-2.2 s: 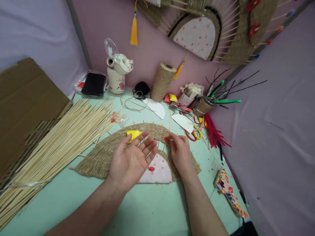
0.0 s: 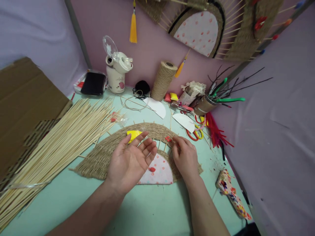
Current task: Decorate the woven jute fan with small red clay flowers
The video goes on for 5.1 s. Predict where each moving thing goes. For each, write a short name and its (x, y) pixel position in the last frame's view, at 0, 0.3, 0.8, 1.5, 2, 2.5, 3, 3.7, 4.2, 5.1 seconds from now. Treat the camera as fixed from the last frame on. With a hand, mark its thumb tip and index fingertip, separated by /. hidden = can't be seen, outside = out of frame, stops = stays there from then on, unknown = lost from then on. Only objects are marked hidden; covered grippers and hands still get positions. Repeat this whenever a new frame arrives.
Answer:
small red clay lump: (152, 169) (152, 169) (152, 169) (159, 159) (160, 159) (160, 158) (158, 159) (169, 160) (162, 157) (152, 173)
red clay petal: hidden hidden hidden hidden hidden hidden (175, 152) (160, 156) (156, 155) (148, 153)
left hand: (134, 135)/(145, 132) (134, 135)/(145, 132) (132, 134)/(143, 132) (158, 152)/(156, 148) (162, 159)/(161, 160) (163, 159)/(161, 158) (158, 162)/(161, 162) (162, 159)/(166, 158) (165, 155)/(164, 156) (140, 136)/(157, 133)
right hand: (175, 144)/(171, 138) (173, 145)/(169, 139) (176, 144)/(171, 138) (161, 161)/(158, 161) (163, 161)/(160, 162) (164, 161)/(162, 163) (173, 154)/(172, 152) (169, 159)/(169, 160) (165, 158)/(161, 149) (160, 166)/(155, 169)

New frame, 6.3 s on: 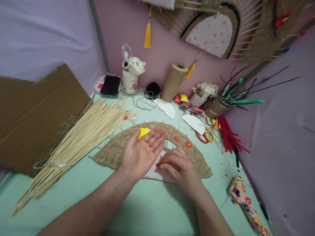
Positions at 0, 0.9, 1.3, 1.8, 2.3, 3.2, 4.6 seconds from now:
right hand: (161, 162)/(160, 165) (161, 165)/(163, 168) (162, 165)/(162, 162) (163, 165)/(162, 168) (163, 167)/(168, 168) (147, 195)/(148, 150) (143, 198)/(143, 156)

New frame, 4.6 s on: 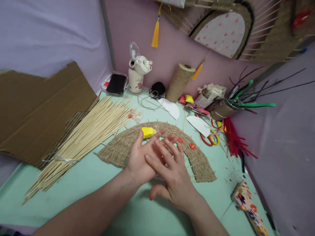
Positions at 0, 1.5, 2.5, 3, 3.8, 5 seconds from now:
red clay petal: hidden (154, 159) (182, 139) stops
left hand: (145, 128)/(165, 129) (148, 130)/(170, 132) (145, 128)/(160, 131) stops
right hand: (147, 197)/(147, 155) (163, 168)/(158, 151) (186, 136)/(183, 138) (185, 137)/(182, 138) (186, 141)/(182, 136) (191, 141)/(188, 140)

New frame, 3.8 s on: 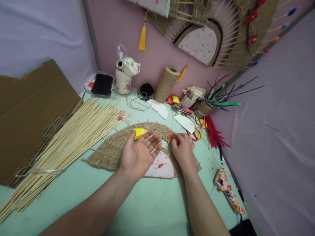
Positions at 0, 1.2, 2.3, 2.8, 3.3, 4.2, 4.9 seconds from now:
left hand: (138, 130)/(150, 131) (141, 132)/(150, 132) (142, 134)/(149, 133) stops

